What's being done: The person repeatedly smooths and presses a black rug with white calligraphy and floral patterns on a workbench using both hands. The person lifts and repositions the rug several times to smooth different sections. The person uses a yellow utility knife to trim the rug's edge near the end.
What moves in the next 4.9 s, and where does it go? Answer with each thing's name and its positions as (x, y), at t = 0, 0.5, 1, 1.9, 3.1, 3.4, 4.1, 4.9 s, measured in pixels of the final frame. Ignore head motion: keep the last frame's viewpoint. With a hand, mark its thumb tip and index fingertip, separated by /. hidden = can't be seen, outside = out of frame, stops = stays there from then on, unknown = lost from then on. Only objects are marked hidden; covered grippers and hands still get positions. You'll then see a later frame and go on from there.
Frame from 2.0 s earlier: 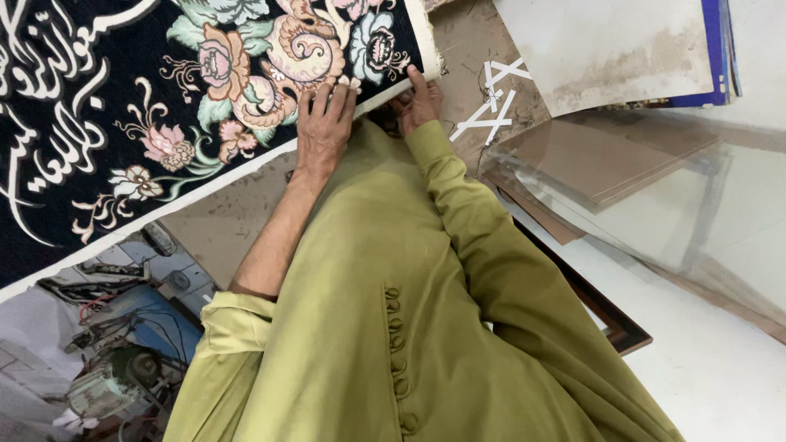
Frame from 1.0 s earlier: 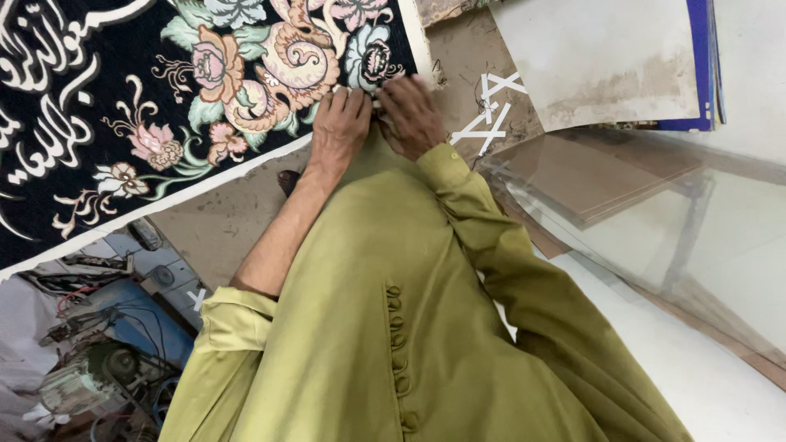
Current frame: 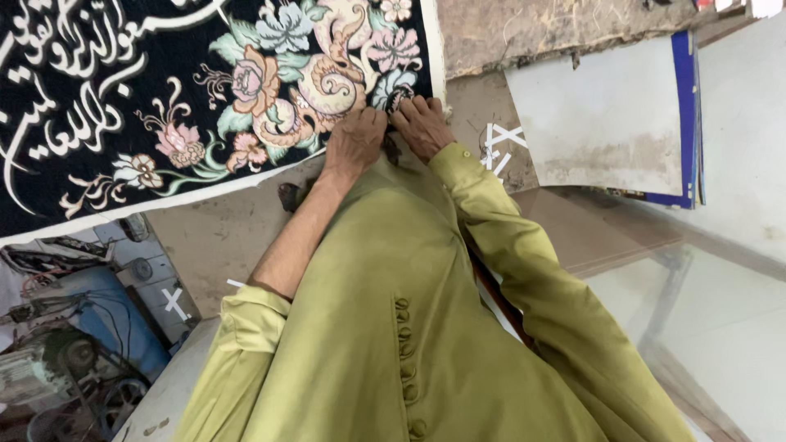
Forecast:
black rug with white calligraphy and floral patterns: (184, 88) (183, 94) (189, 99) (200, 103) (185, 102) (186, 101) (150, 86) (124, 26)
left hand: (377, 127)/(379, 122) (378, 126)/(379, 127) (378, 126)/(379, 129) (369, 169)/(382, 144) (375, 127)/(376, 89) (372, 132)/(371, 92) (198, 114)/(185, 87) (203, 158)/(193, 146)
right hand: (401, 124)/(394, 116) (403, 127)/(394, 118) (406, 126)/(398, 120) (366, 117)/(395, 61) (443, 99)/(438, 93) (445, 100)/(440, 93) (307, 124)/(300, 75) unknown

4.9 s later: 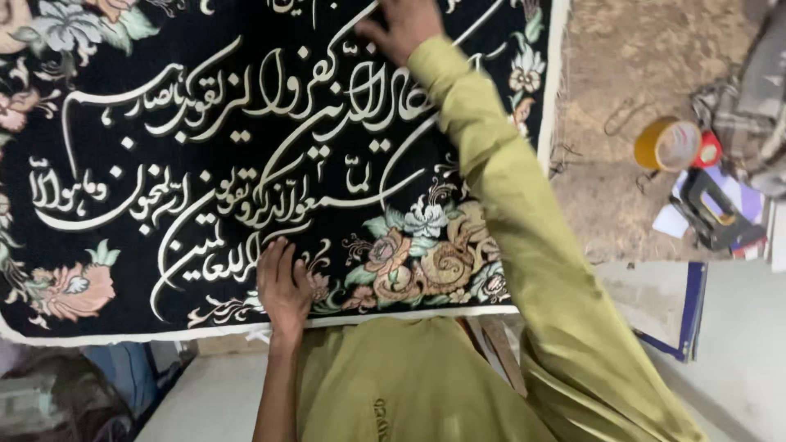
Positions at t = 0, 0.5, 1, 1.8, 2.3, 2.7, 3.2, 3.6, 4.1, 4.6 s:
black rug with white calligraphy and floral patterns: (264, 141) (276, 140) (282, 150) (304, 114) (321, 123) (313, 121) (281, 132) (270, 129) (254, 147) (246, 168)
left hand: (296, 259)/(290, 247) (288, 275)/(283, 265) (304, 269)/(300, 259) unknown

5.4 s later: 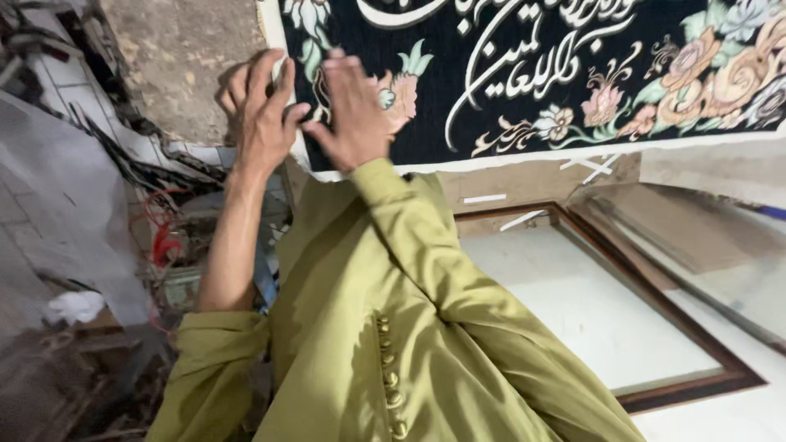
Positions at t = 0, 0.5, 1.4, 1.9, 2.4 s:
left hand: (304, 108)/(292, 70) (312, 101)/(297, 57) (314, 47)/outside (304, 56)/(315, 6) (337, 47)/outside
right hand: (303, 124)/(332, 65) (405, 93)/(447, 52) (388, 85)/(432, 41) (435, 58)/(492, 6) (298, 47)/outside

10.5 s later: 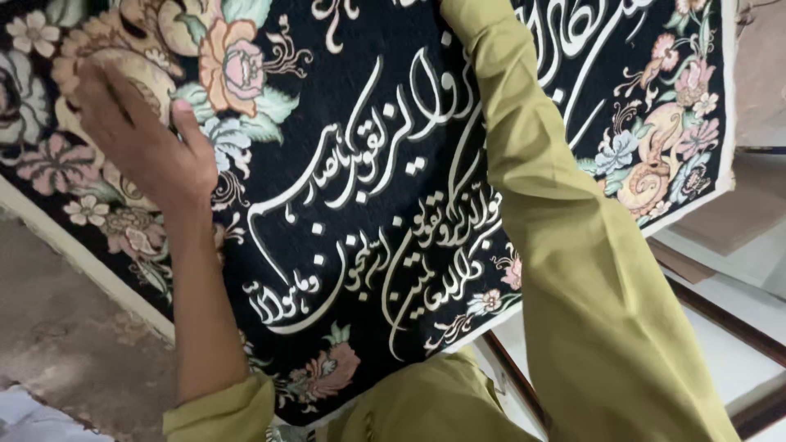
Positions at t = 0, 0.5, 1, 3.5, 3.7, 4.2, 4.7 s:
left hand: (173, 103)/(106, 62) (166, 109)/(95, 72) (161, 91)/(87, 51) (245, 175)/(178, 147) (243, 172)/(176, 143) (242, 173)/(171, 145) (299, 233)/(242, 213)

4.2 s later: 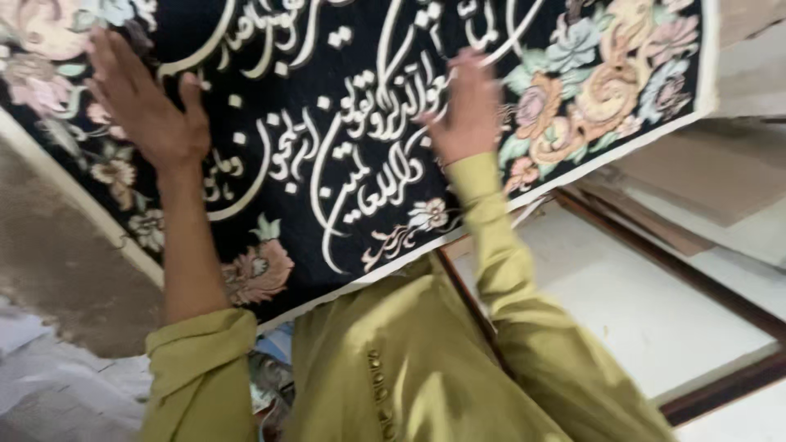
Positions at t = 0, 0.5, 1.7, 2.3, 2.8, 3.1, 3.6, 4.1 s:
left hand: (192, 75)/(114, 34) (250, 144)/(189, 115) (247, 171)/(186, 148) (237, 183)/(173, 160) stops
right hand: (415, 118)/(464, 60) (282, 226)/(286, 167) (431, 137)/(458, 85) (429, 113)/(474, 60) (410, 168)/(433, 105) (516, 84)/(564, 33) (472, 138)/(505, 79) (388, 150)/(389, 86)

